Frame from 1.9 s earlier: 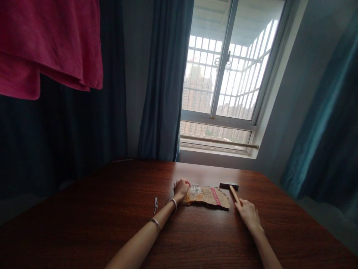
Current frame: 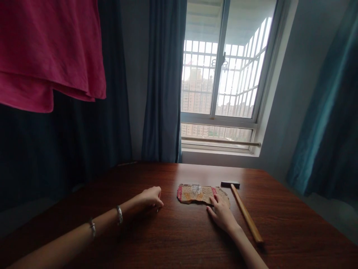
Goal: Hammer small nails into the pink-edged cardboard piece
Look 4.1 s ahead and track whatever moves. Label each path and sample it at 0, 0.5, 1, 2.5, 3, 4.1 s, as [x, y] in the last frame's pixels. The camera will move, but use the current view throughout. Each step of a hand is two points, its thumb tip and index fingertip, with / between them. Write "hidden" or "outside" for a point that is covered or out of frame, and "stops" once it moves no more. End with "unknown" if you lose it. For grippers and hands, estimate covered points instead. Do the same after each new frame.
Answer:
small silver nail: [157, 210] [176, 208] [197, 205] [200, 200] [201, 199] [200, 188]
right hand: [209, 207]/[209, 198] [210, 206]/[209, 198] [202, 201]/[198, 201] [203, 202]/[202, 199] [203, 201]/[203, 199] [202, 185]/[200, 183]

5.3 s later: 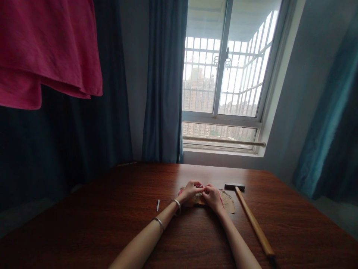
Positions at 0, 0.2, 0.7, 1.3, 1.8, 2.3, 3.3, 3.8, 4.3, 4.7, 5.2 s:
wooden-handled hammer: [247, 211] [247, 211] [247, 211] [245, 206] [244, 204] [241, 200] [224, 195] [220, 196] [219, 198] stops
right hand: [203, 191]/[202, 194] [204, 191]/[202, 194] [211, 198]/[208, 192] [245, 209]/[252, 211] [247, 208]/[249, 211] [242, 202]/[244, 206] [221, 193]/[220, 196] [219, 195]/[216, 197] [219, 196]/[216, 199] [219, 197]/[216, 200] [218, 197]/[218, 202]

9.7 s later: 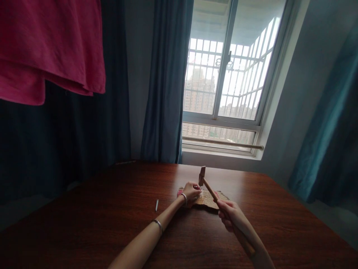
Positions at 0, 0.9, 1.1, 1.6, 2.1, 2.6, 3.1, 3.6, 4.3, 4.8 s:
wooden-handled hammer: [217, 200] [239, 204] [239, 206] [239, 208] [240, 208] [241, 206] [242, 208] [248, 214] stops
left hand: [201, 191]/[200, 191] [200, 191]/[200, 191] [200, 192]/[199, 191] [198, 193]/[197, 193] [198, 193]/[197, 193] [200, 192]/[199, 189] [185, 163]/[190, 170] [163, 199]/[158, 201] [154, 206]/[152, 208] [161, 201]/[157, 204]
right hand: [217, 200]/[217, 206] [237, 206]/[235, 203] [238, 208]/[237, 204] [238, 209]/[237, 206] [240, 210]/[241, 209] [243, 210]/[244, 210] [243, 210]/[246, 208] [237, 205]/[236, 202] [233, 206]/[231, 206] [228, 205]/[224, 204]

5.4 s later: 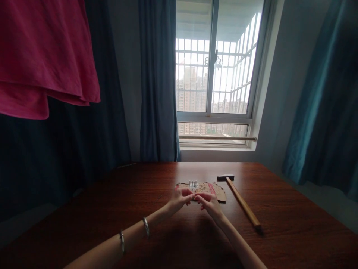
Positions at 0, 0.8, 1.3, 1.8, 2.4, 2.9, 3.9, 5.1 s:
wooden-handled hammer: [238, 196] [238, 196] [238, 196] [238, 196] [238, 196] [238, 196] [238, 196] [217, 187]
small silver nail: [195, 195] [203, 190] [205, 185] [198, 183] [198, 185] stops
left hand: [196, 195]/[194, 199] [193, 178]/[189, 172] [191, 174]/[192, 174] [195, 177]/[194, 178] [196, 181]/[196, 180] [199, 183]/[197, 182] stops
right hand: [198, 196]/[195, 196] [204, 191]/[203, 191] [206, 185]/[204, 185] [199, 180]/[197, 180] [199, 183]/[197, 184] [200, 185]/[197, 186] [220, 186]/[219, 184] [215, 185]/[215, 187]

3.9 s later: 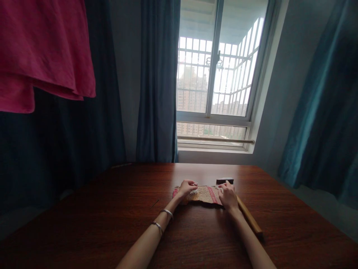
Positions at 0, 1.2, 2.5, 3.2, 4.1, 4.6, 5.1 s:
wooden-handled hammer: [240, 203] [219, 191] [212, 194] stops
right hand: [220, 190]/[219, 187] [217, 189]/[216, 191] [212, 194]/[208, 194] stops

